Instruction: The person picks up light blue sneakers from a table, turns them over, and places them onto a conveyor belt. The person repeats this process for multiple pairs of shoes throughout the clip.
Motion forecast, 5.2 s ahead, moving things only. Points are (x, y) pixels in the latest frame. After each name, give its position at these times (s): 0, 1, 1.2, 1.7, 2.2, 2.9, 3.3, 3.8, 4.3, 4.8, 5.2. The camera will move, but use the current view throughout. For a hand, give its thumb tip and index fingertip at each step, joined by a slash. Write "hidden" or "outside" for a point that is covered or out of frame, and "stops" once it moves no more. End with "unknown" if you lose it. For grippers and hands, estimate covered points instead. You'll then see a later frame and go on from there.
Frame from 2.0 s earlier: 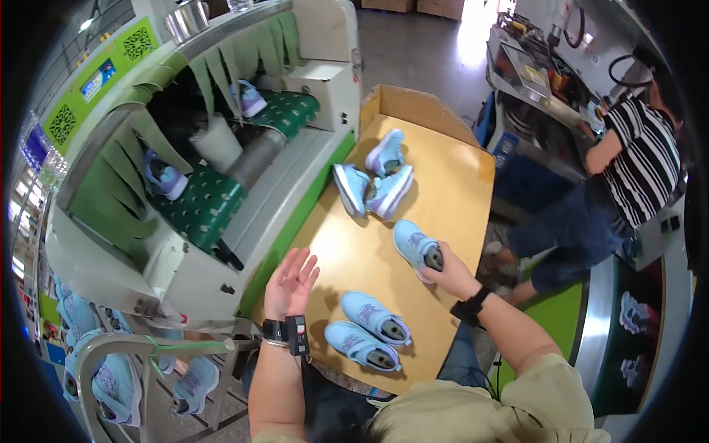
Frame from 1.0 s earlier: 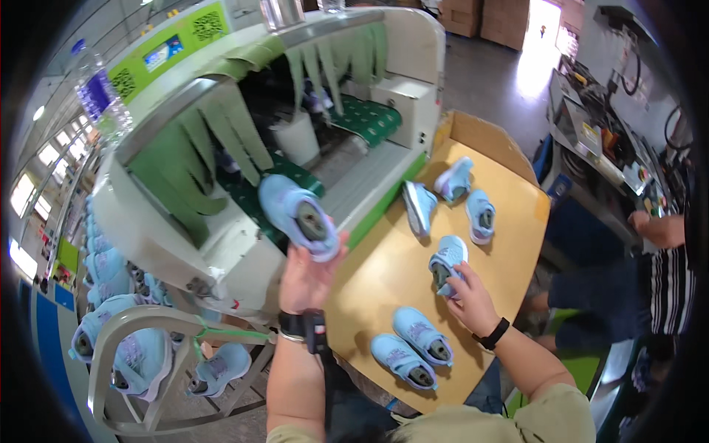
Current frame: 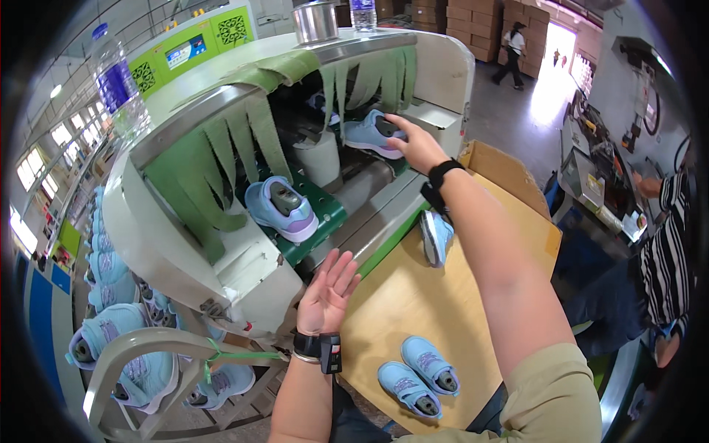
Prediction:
light blue sneaker: (373, 134) (379, 136) (365, 127) (348, 125) (348, 125) (348, 125) (348, 125) hidden hidden hidden hidden
light blue sneaker: (430, 365) (430, 365) (430, 365) (430, 365) (430, 365) (427, 365) (425, 363) (443, 265) (358, 121) stops
light blue sneaker: (492, 252) (492, 252) (493, 250) (494, 241) (469, 320) (354, 287) (314, 220) (276, 185) stops
light blue sneaker: hidden hidden hidden hidden hidden hidden (491, 236) (491, 236) (491, 236) (506, 265) (440, 355)
left hand: (321, 272)/(334, 252) (366, 284)/(382, 272) (368, 282)/(384, 272) (371, 288)/(384, 277) (370, 292)/(382, 283) (326, 279)/(365, 265) (284, 219)/(319, 203) (327, 275)/(353, 265) (353, 290)/(368, 281) (360, 287)/(372, 281) (363, 292)/(375, 285)
right hand: (390, 142)/(388, 116) (417, 139)/(422, 116) (399, 137)/(398, 110) (483, 260)/(491, 236) (468, 346)/(485, 309) (433, 396)/(439, 357) (431, 392)/(438, 355) (450, 285)/(466, 247) (387, 179)/(392, 152) (490, 293)/(504, 262) (434, 360)/(442, 325)

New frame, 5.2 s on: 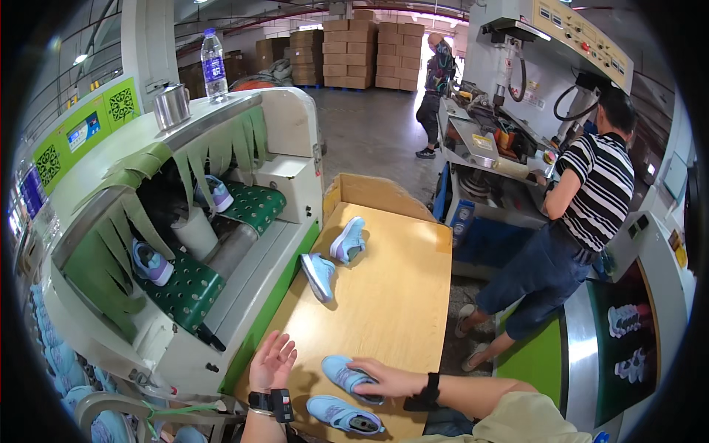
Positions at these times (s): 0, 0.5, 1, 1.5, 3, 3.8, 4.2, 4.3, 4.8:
light blue sneaker: (318, 276) (314, 276) (318, 360) (311, 333) (336, 358) (361, 358) stops
light blue sneaker: hidden hidden (325, 302) (325, 302) (325, 302) (325, 302) (314, 311) (313, 325) (202, 308)
left hand: (265, 342)/(275, 333) (259, 340)/(269, 331) (282, 346)/(328, 341) (315, 354)/(292, 324) (342, 374)/(316, 351) (301, 350)/(299, 342) (278, 338)/(280, 331) (268, 332)/(283, 326) (195, 325)/(215, 297)
right hand: (357, 383)/(352, 351) (321, 296)/(324, 271) (338, 327)/(320, 299) (322, 367)/(326, 326) (352, 376)/(346, 334) (369, 322)/(371, 303) (334, 295)/(336, 285) (323, 291)/(325, 285) (375, 366)/(371, 335)

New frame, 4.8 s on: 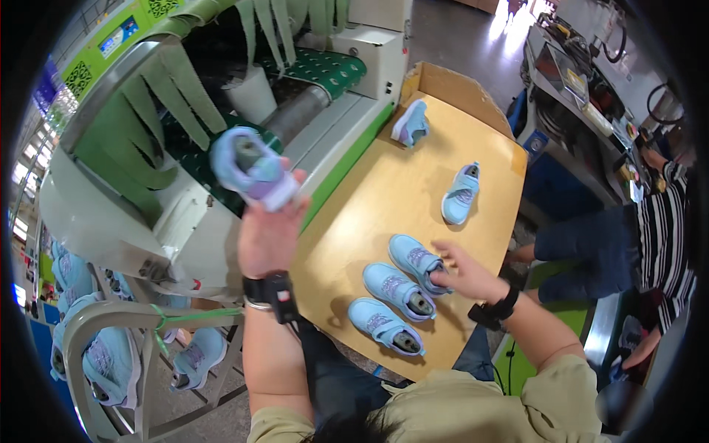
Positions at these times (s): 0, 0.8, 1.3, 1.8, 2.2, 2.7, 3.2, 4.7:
light blue sneaker: (420, 262) (309, 51) (288, 48) (288, 48) (288, 48) (288, 48) (288, 48) hidden
light blue sneaker: (255, 168) (195, 123) (195, 123) (195, 123) (195, 123) (195, 123) (195, 123) hidden
light blue sneaker: (461, 193) (461, 193) (462, 203) (446, 241) (396, 247) (396, 246) (426, 271) (406, 152)
light blue sneaker: hidden hidden hidden hidden (386, 169) (386, 169) (386, 169) (247, 155)
left hand: (239, 197)/(270, 164) (291, 211)/(307, 194) (294, 216)/(307, 202) (322, 222)/(330, 208) (381, 264)/(363, 207) (388, 265)/(368, 214) (364, 241)/(355, 225) (255, 188)/(275, 166)
right hand: (432, 276)/(435, 240) (323, 84)/(315, 49) (459, 195)/(470, 185) (444, 252)/(447, 223) (409, 269)/(410, 223) (408, 285)/(416, 228) (438, 254)/(439, 233) (428, 188)/(441, 139)

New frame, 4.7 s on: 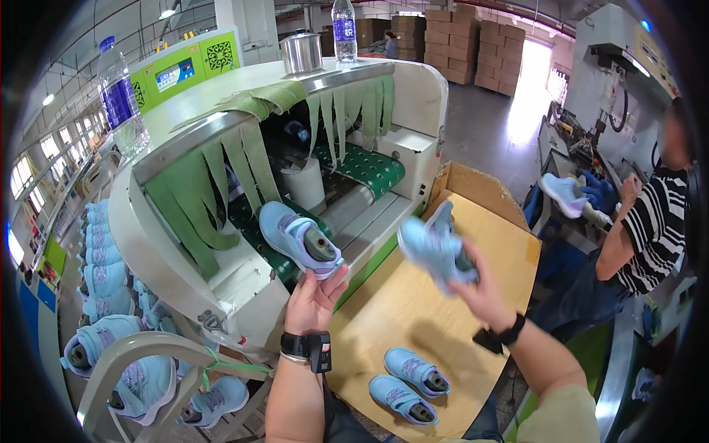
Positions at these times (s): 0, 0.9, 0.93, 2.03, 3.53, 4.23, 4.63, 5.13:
light blue sneaker: (441, 218) (441, 218) (441, 218) (439, 215) (457, 330) (456, 326) (442, 329) (456, 326)
light blue sneaker: (436, 254) (344, 161) (344, 161) (344, 161) (344, 161) hidden hidden hidden
light blue sneaker: (300, 238) (279, 222) (279, 222) (279, 222) (279, 222) hidden hidden hidden
light blue sneaker: hidden (432, 311) (436, 313) (432, 351) stops
left hand: (305, 268)/(323, 252) (337, 295)/(348, 280) (337, 296)/(347, 281) (353, 305)/(360, 294) (357, 314)/(364, 304) (393, 332)/(393, 319) (410, 331)/(405, 328) (393, 322)/(395, 325)
right hand: (452, 284)/(465, 242) (436, 332)/(438, 313) (444, 338)/(447, 320) (416, 239)/(423, 222) (466, 346)/(472, 325) (465, 348)/(478, 320) (460, 357)/(470, 323) (472, 350)/(485, 318)

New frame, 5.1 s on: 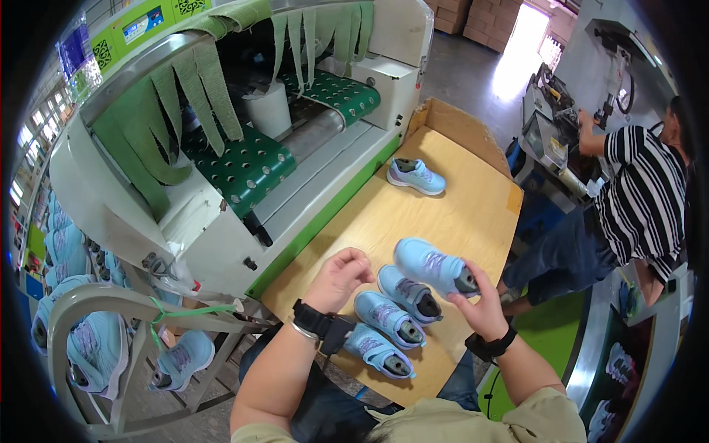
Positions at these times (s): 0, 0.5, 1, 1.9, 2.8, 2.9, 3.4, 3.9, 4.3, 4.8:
light blue sneaker: (434, 268) (449, 265) (424, 276) (430, 273) stops
light blue sneaker: (415, 176) (415, 176) (415, 176) (415, 176) (415, 176) (415, 176) (415, 176) (415, 176) (393, 183) (282, 181)
light blue sneaker: hidden hidden hidden (417, 204) (409, 201) (408, 200) (479, 239) (436, 239) stops
left hand: (364, 261)/(367, 264) (354, 254)/(355, 258) (384, 273)/(380, 269) (365, 262)/(362, 263) (360, 263)/(353, 265) (358, 262)/(351, 265) (358, 259)/(352, 262) (356, 263)/(352, 263) (354, 254)/(350, 254) (265, 210)/(311, 194)
right hand: (452, 297)/(466, 261) (461, 291)/(473, 262) (441, 308)/(455, 270) (449, 301)/(459, 267) (427, 219)/(436, 201) (425, 222)/(435, 204) (488, 236)/(492, 224) (435, 207)/(439, 187) (408, 194)/(403, 174) (450, 248)/(451, 218)

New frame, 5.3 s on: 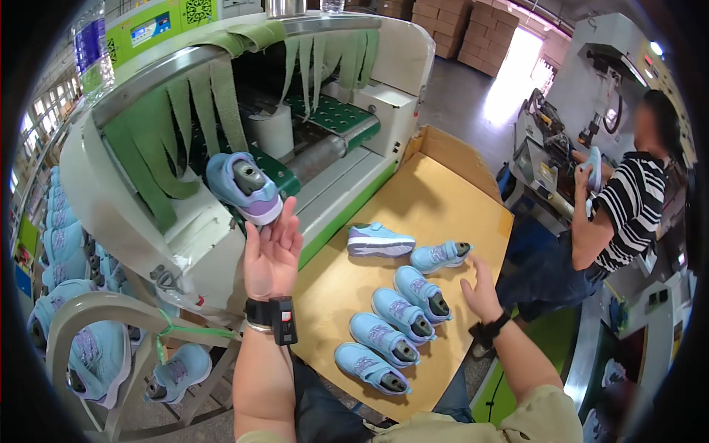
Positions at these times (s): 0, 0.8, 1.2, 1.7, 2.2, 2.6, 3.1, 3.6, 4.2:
light blue sneaker: (244, 187) (223, 157) (223, 157) (223, 157) (223, 157) (223, 157) (223, 157) hidden hidden
light blue sneaker: (440, 256) (357, 96) (325, 103) (325, 103) (325, 103) (325, 103) (325, 103) hidden hidden
light blue sneaker: (380, 240) (380, 240) (365, 241) (378, 277) (463, 256) (465, 286) (465, 286) (465, 286) (465, 279)
light blue sneaker: hidden hidden hidden hidden (426, 251) (426, 251) (432, 241) (354, 252) (313, 219)
left hand: (248, 221)/(278, 201) (308, 246)/(323, 238) (312, 250)/(326, 242) (350, 266)/(375, 261) (377, 298)/(378, 272) (375, 294)/(379, 278) (368, 286)/(376, 279) (325, 262)/(365, 257) (307, 250)/(324, 219)
right hand: (464, 280)/(471, 260) (375, 114)/(387, 84) (387, 247)/(380, 208) (409, 276)/(400, 233) (465, 283)/(482, 253) (465, 270)/(470, 241) (434, 260)/(428, 229) (476, 272)/(488, 252) (458, 299)/(478, 272)

